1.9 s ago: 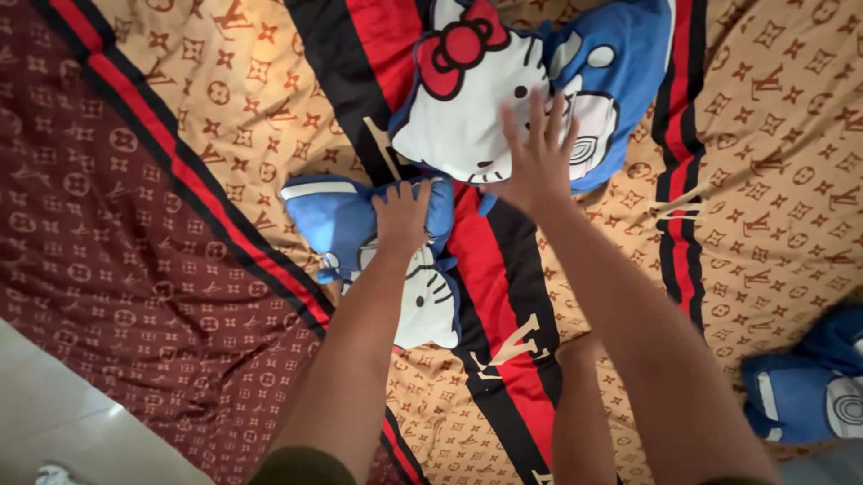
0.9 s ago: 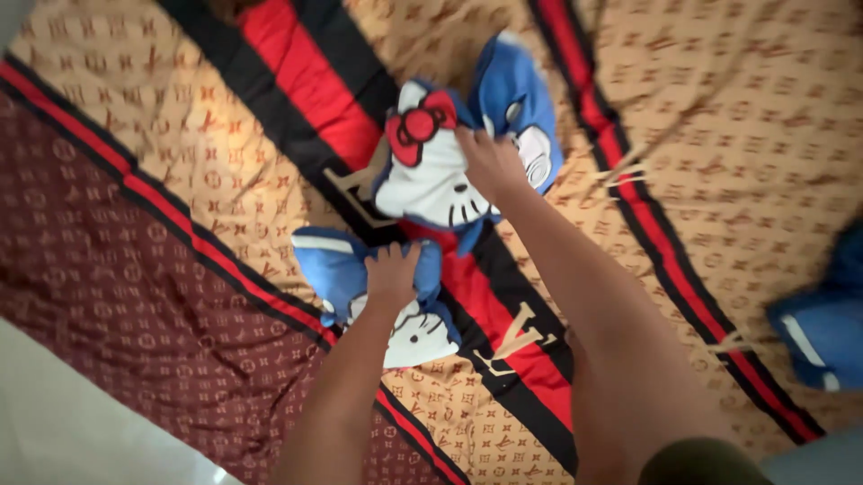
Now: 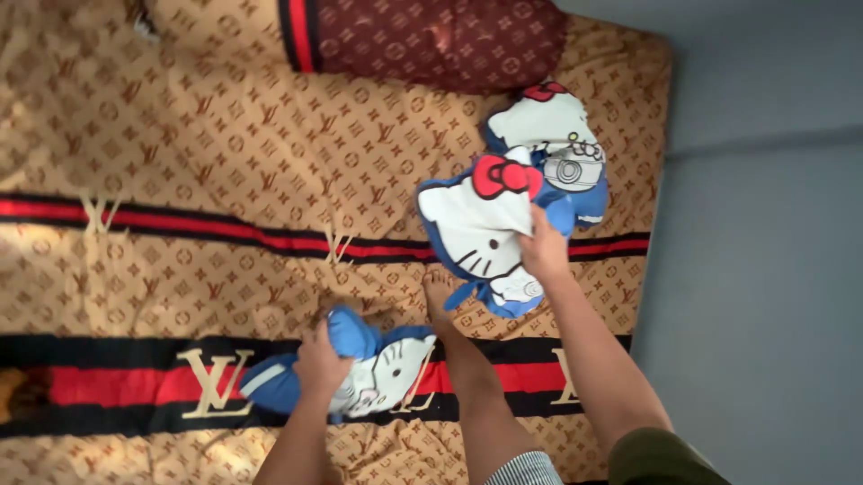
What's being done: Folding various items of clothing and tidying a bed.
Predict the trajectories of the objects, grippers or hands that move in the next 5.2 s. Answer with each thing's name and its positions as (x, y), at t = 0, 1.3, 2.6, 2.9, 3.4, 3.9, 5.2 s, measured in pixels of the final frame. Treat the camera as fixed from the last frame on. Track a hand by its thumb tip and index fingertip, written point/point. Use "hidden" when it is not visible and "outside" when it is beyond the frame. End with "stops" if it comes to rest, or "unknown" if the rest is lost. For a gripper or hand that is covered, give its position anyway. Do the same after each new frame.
blue and white Hello Kitty pillow: (496, 232) (587, 349) (598, 349) (579, 428) outside outside outside
blue and white Hello Kitty pillow: (348, 369) (494, 180) (379, 410) outside outside outside outside
blue and white Hello Kitty pillow: (556, 151) (556, 151) (343, 269) outside outside outside outside
left hand: (352, 357)/(324, 320) (513, 159)/(514, 118) (367, 386)/(347, 351) outside outside outside outside
right hand: (519, 232)/(524, 203) (619, 359)/(630, 351) (650, 417)/(670, 392) outside outside outside outside

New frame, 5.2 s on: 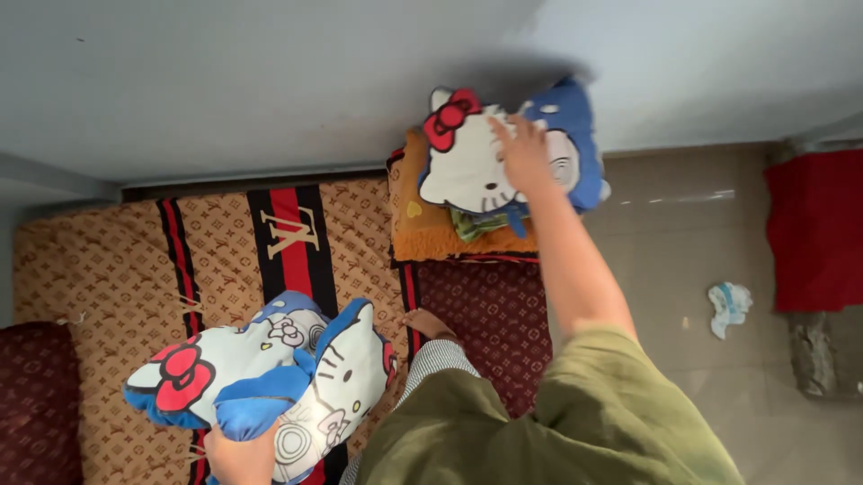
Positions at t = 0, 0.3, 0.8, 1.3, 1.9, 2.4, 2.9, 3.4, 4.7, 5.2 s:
blue and white Hello Kitty pillow: (510, 155) (504, 130) (504, 130) (504, 130) (504, 130) (504, 130) hidden hidden hidden hidden
blue and white Hello Kitty pillow: (310, 401) (326, 403) (333, 449) outside outside (389, 386) (337, 424) (366, 386) (456, 269) (529, 98)
blue and white Hello Kitty pillow: (227, 357) (247, 355) (254, 381) (306, 386) (350, 352) (470, 235) (522, 120) (526, 122) (544, 143) hidden
left hand: (277, 413)/(240, 415) (293, 414)/(249, 418) (312, 433)/(270, 430) (340, 481)/(304, 465) (374, 458)/(366, 430) (361, 395)/(329, 370) (313, 429)/(274, 423) (349, 401)/(299, 387) (364, 243)/(328, 227) (383, 223)/(357, 210)
right hand: (505, 153)/(492, 120) (463, 181)/(485, 131) (457, 234)/(480, 166) (375, 398)/(347, 339) (374, 316)/(372, 272) (473, 215)/(437, 177) (506, 131)/(488, 63) (483, 170)/(491, 88) (453, 257)/(431, 233) (500, 108)/(482, 45)

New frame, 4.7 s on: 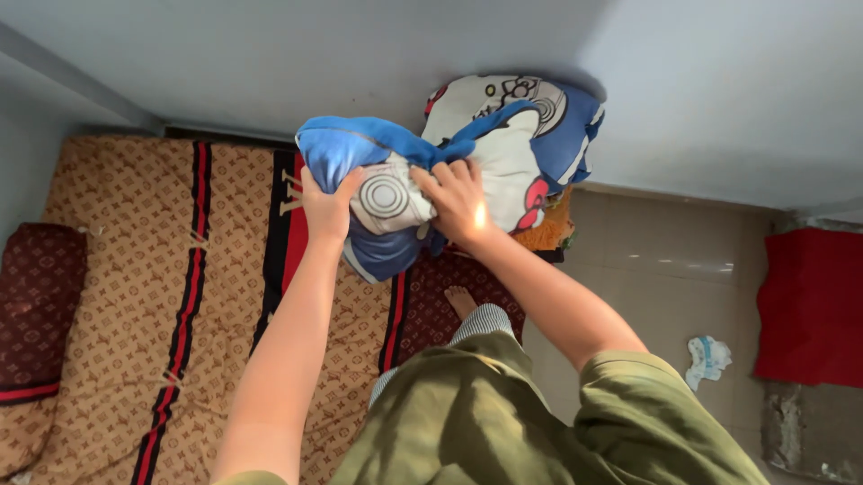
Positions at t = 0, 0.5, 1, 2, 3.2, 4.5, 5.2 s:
blue and white Hello Kitty pillow: (421, 189) (517, 81) (515, 110) (516, 123) hidden hidden hidden
tan and maroon patterned bolster: (35, 344) (35, 344) (35, 344) (35, 344) (35, 344) (35, 344) outside
left hand: (357, 171)/(331, 155) (379, 168)/(361, 156) (364, 220)/(346, 214) (313, 347)/(281, 350) outside outside (65, 474)/outside
right hand: (429, 202)/(413, 170) (499, 95)/(493, 38) (492, 171)/(501, 108) (427, 205)/(400, 138) outside outside (36, 390)/outside

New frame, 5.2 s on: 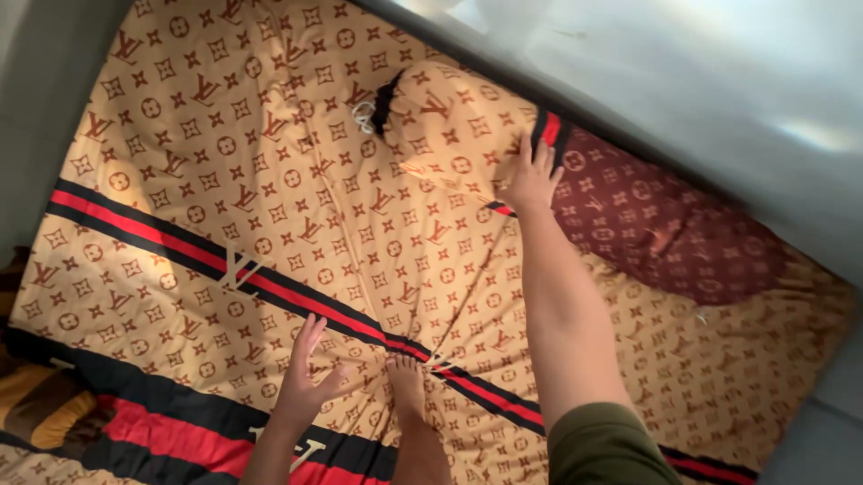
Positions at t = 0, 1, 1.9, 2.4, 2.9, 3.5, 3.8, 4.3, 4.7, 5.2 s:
tan and maroon patterned bolster: (580, 182) (526, 288) hidden hidden outside outside outside outside outside outside
orange and brown striped plush bolster: (38, 401) (38, 401) (10, 358) (44, 383) outside outside outside outside outside outside
left hand: (345, 370)/(311, 316) (305, 451)/(291, 424) (68, 391)/(1, 414) (52, 421)/(50, 404) outside outside outside outside outside outside
right hand: (497, 194)/(529, 133) (450, 314)/(439, 301) unknown

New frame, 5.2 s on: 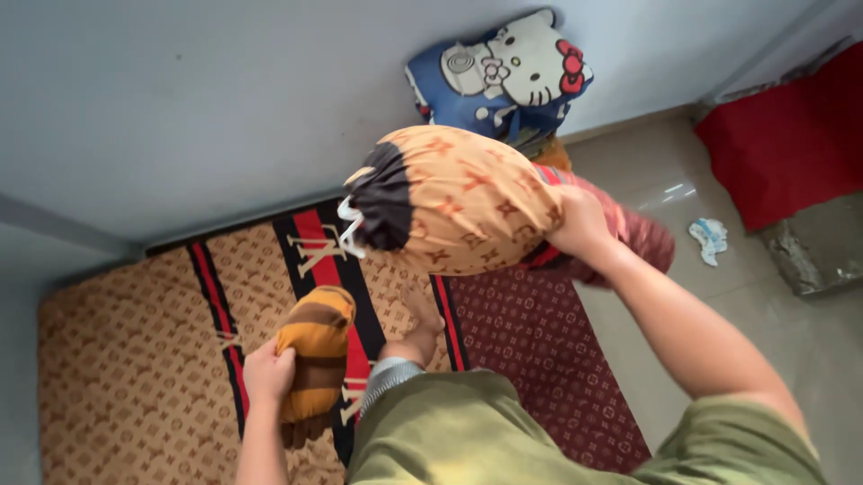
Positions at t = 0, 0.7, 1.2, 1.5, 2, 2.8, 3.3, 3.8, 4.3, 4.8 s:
tan and maroon patterned bolster: (506, 209) (496, 53) (513, 60) (523, 51) (523, 51) (523, 51) (523, 51) (523, 51) (523, 51) hidden
orange and brown striped plush bolster: (313, 361) (309, 285) (345, 250) (413, 131) outside outside outside outside hidden hidden
left hand: (289, 349)/(288, 336) (283, 298)/(275, 291) (311, 262)/(306, 265) (375, 146)/(368, 142) outside (493, 21)/outside (460, 53)/(423, 17) (470, 240)/(440, 264) (665, 391)/(664, 440) (838, 473)/outside
right hand: (536, 222)/(536, 202) (454, 68)/(449, 62) (470, 83)/(457, 56) (520, 69)/(516, 26) (576, 59)/outside (547, 13)/outside (545, 13)/outside (468, 147)/(434, 119) (584, 311)/(561, 312) (721, 418)/(696, 430)

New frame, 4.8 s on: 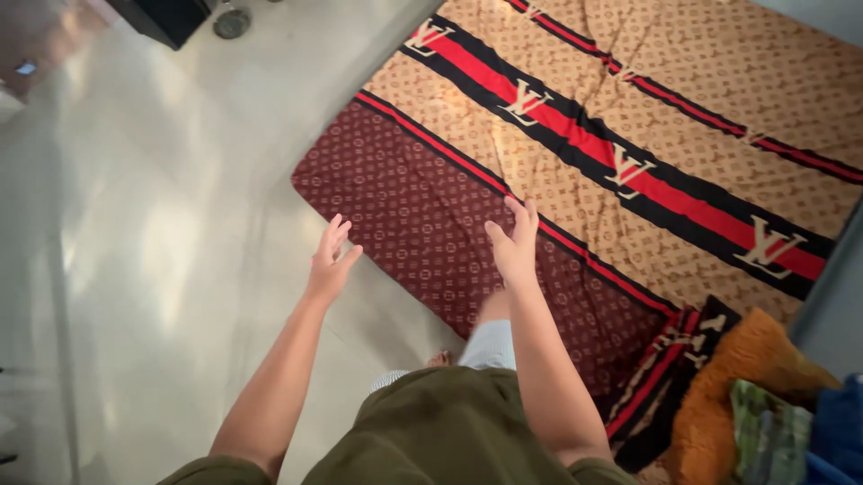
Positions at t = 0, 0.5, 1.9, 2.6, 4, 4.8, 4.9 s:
tan and maroon patterned bed sheet: (587, 155) (587, 155) (587, 155) (587, 155) (403, 170) (428, 166) (427, 163)
left hand: (362, 248)/(340, 215) (328, 182)/(318, 154) (241, 49)/(252, 44) (245, 85)/(259, 83) (322, 153)/(328, 166) (339, 160)/(341, 168) (344, 159)/(346, 165)
right hand: (491, 223)/(510, 199) (423, 164)/(436, 144) (333, 116)/(362, 118) (288, 145)/(309, 158) (333, 222)/(344, 219) (354, 221)/(351, 223) (356, 218)/(353, 223)

